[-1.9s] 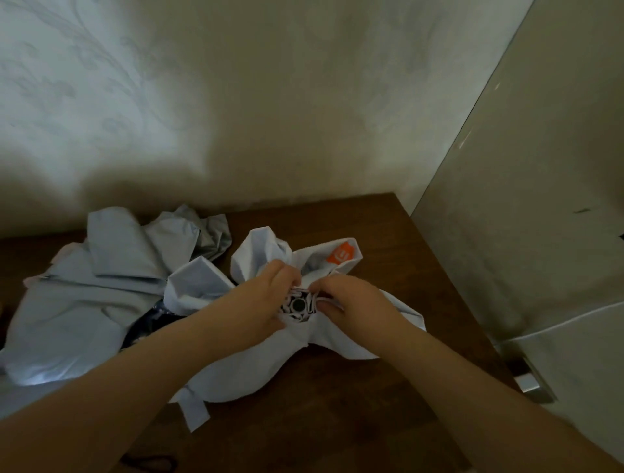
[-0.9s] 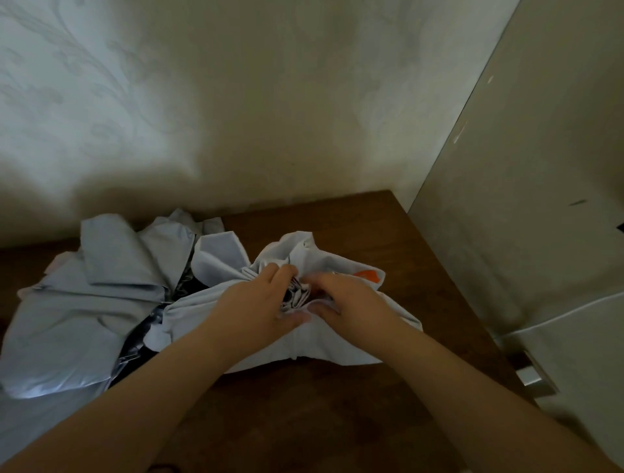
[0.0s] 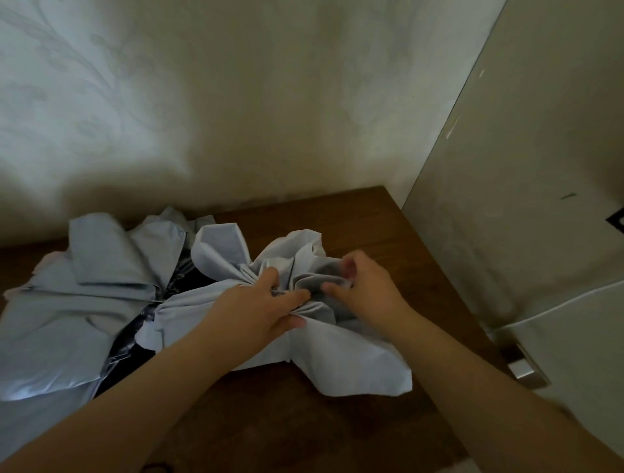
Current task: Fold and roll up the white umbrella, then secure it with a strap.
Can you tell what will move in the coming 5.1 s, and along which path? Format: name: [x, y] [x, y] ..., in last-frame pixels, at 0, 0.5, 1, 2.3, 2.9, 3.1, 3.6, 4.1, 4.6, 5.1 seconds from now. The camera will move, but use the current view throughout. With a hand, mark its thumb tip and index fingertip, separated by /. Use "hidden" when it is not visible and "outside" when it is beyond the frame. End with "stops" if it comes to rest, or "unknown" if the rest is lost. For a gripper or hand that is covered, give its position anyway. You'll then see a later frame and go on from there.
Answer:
white folding umbrella: [289, 304] [290, 308] [292, 308] [288, 295] [289, 296] [278, 294] [267, 292] stops
left hand: [306, 326]/[304, 303] [306, 312]/[322, 269] [300, 311]/[307, 285] [309, 293]/[314, 277] [295, 286]/[298, 275] [281, 279]/[280, 270] [270, 273]/[268, 266] [273, 272]/[273, 263] [274, 275]/[276, 264] [276, 276]/[277, 266]
right hand: [321, 283]/[332, 266] [319, 309]/[318, 312] [342, 299]/[360, 309] [361, 345]/[359, 318] [365, 317]/[358, 303] [383, 300]/[371, 292] [357, 260]/[366, 249] [323, 297]/[332, 285] [370, 300]/[373, 296] [363, 301]/[370, 300]

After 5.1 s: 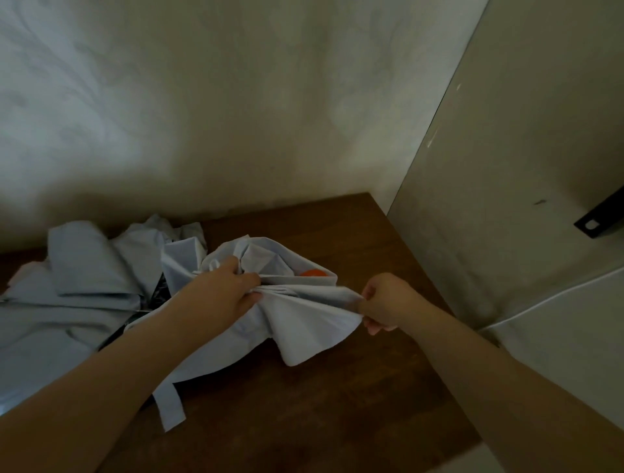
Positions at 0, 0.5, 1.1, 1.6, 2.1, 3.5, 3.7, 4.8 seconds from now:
white folding umbrella: [259, 299] [261, 300] [259, 305] [266, 301] [268, 299] [261, 300] [261, 301] [240, 311]
left hand: [265, 282]/[265, 272] [265, 285]/[268, 273] [272, 289]/[270, 275] [275, 286]/[275, 272] [279, 290]/[275, 279] [273, 287]/[277, 271] [272, 289]/[276, 274] [242, 308]/[261, 278]
right hand: [351, 306]/[358, 304] [364, 303]/[360, 293] [331, 308]/[328, 288] [374, 290]/[385, 292] [300, 305]/[290, 284] [282, 293]/[294, 288] [303, 317]/[313, 299] [205, 351]/[201, 333]

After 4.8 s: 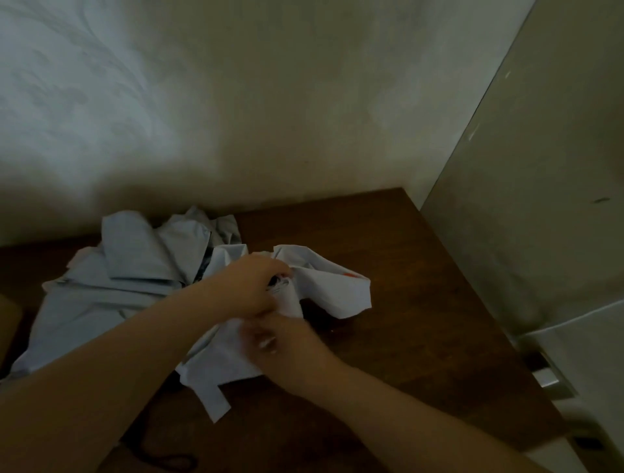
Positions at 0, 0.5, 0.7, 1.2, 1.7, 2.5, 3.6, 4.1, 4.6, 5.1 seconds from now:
white folding umbrella: [275, 302] [277, 305] [279, 304] [284, 297] [278, 294] [304, 300] [309, 294] [309, 290] [302, 294] [290, 276]
left hand: [277, 300]/[295, 271] [276, 296]/[292, 254] [280, 307]/[283, 262] [280, 292]/[284, 253] [288, 290]/[280, 259] [316, 304]/[318, 286] [325, 322]/[330, 291] [327, 297]/[326, 273] [307, 288]/[314, 270] [298, 300]/[295, 295]
right hand: [244, 339]/[239, 321] [276, 302]/[280, 281] [273, 294]/[281, 283] [285, 294]/[287, 286] [326, 317]/[332, 273] [334, 315]/[332, 314] [329, 304]/[315, 302] [332, 331]/[319, 314] [340, 310]/[351, 325] [327, 340]/[325, 327]

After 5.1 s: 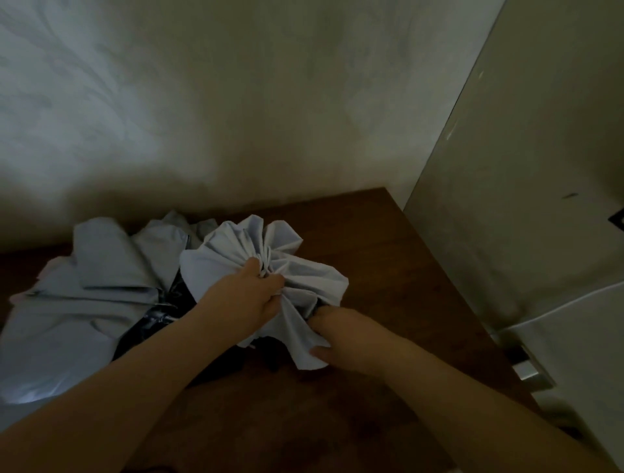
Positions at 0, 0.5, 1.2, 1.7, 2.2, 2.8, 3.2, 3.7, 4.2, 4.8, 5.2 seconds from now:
white folding umbrella: [269, 279] [275, 283] [269, 285] [272, 289] [275, 293] [271, 286] [272, 290] [264, 295] [269, 305] [267, 309] [275, 299]
left hand: [278, 303]/[274, 298] [280, 307]/[288, 300] [283, 304]/[289, 285] [278, 288]/[279, 279] [280, 300]/[280, 280] [260, 312]/[265, 284] [274, 298]/[277, 274] [256, 284]/[262, 280] [266, 296]/[252, 305] [277, 312]/[275, 296] [232, 308]/[237, 319]
right hand: [307, 343]/[306, 330] [339, 342]/[357, 345] [324, 362]/[328, 339] [363, 330]/[357, 317] [382, 306]/[376, 310] [351, 320]/[353, 314] [315, 303]/[323, 306] [230, 344]/[234, 339] [214, 347]/[219, 345] [238, 326]/[250, 294] [258, 313]/[272, 294]

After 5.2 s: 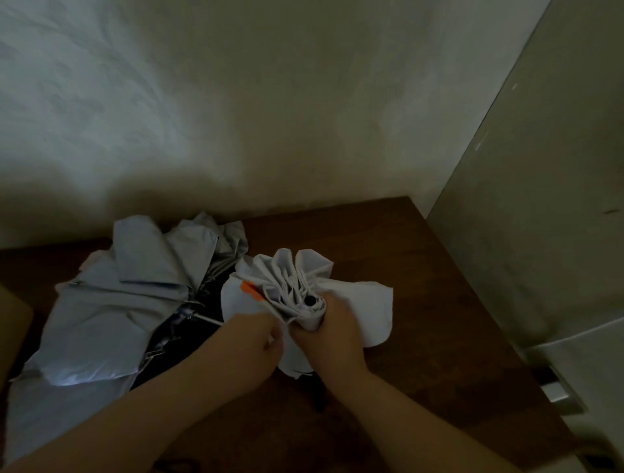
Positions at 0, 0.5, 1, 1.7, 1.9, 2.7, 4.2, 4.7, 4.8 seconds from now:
white folding umbrella: [302, 302] [308, 284] [313, 285] [311, 292] [314, 294] [326, 303] [332, 304] [328, 302] [328, 300]
left hand: [260, 309]/[264, 320] [323, 300]/[307, 304] [305, 296]/[315, 256] [290, 295]/[291, 290] [292, 286]/[291, 259] [315, 321]/[325, 300] [322, 306]/[338, 271] [314, 301]/[326, 276] [313, 307]/[327, 282]
right hand: [286, 315]/[299, 297] [282, 326]/[296, 287] [303, 346]/[290, 296] [395, 329]/[394, 334] [415, 318]/[404, 310] [326, 292]/[326, 296] [337, 318]/[327, 312] [348, 329]/[350, 323] [365, 341]/[369, 338]

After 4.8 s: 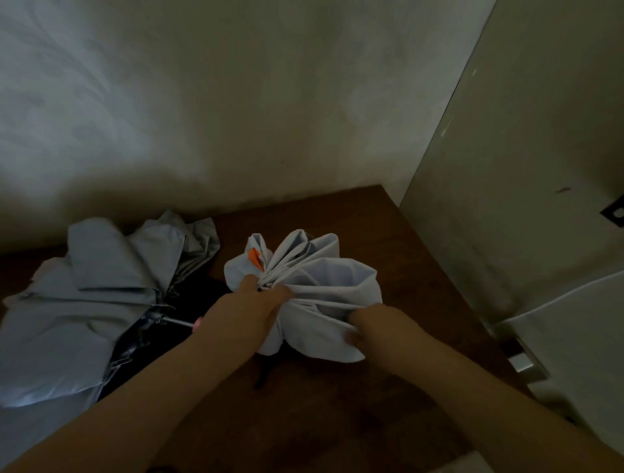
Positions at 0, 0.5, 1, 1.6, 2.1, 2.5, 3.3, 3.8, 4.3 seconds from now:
white folding umbrella: [300, 293] [311, 295] [297, 289] [290, 290] [280, 290] [295, 298] [275, 315] [288, 306] [307, 252]
left hand: [285, 301]/[298, 274] [294, 311]/[314, 291] [274, 293]/[282, 274] [258, 291]/[261, 282] [254, 290]/[259, 279] [256, 305]/[263, 293] [267, 311]/[263, 314] [273, 326]/[287, 305] [296, 299]/[299, 226]
right hand: [339, 330]/[343, 326] [364, 345]/[360, 339] [359, 311]/[361, 289] [356, 314]/[367, 321] [333, 326]/[343, 338] [365, 319]/[366, 318] [188, 406]/[195, 406] [271, 352]/[278, 323] [278, 297]/[296, 266]

